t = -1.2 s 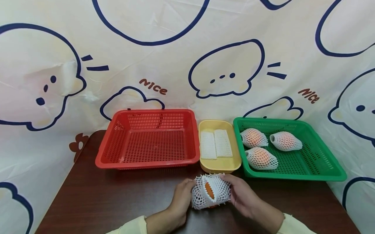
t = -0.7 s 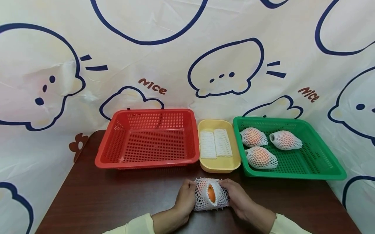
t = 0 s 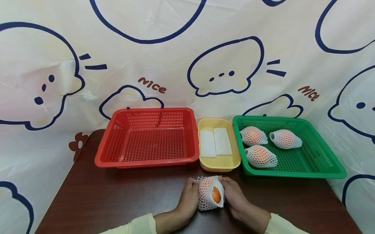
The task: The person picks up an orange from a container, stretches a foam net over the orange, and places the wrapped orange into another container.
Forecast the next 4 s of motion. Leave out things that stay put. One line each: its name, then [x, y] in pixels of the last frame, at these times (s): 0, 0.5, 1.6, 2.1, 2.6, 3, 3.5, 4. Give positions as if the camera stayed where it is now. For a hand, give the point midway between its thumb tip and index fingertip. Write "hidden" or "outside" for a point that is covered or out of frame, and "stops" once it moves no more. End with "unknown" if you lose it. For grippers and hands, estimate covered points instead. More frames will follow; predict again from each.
orange: [212, 193] [209, 189] [210, 184] [204, 176] [206, 172] [211, 164] [209, 157] [211, 155]
white foam net: [210, 193] [208, 190] [209, 186] [204, 179] [206, 176] [211, 167] [209, 160] [211, 157]
left hand: [195, 183] [193, 179] [196, 174] [197, 171] [196, 170] [194, 157] [201, 155] [202, 153]
right hand: [214, 179] [211, 176] [210, 171] [214, 173] [204, 168] [211, 161] [210, 153] [211, 151]

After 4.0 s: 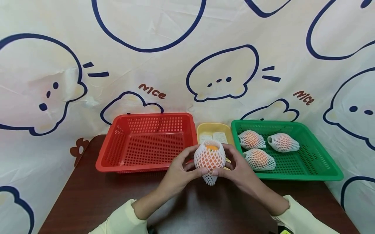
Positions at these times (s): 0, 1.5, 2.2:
orange: [210, 158] [254, 142] [290, 155]
white foam net: [210, 161] [254, 143] [290, 156]
left hand: [201, 156] [223, 163] [252, 177]
right hand: [210, 154] [250, 143] [287, 155]

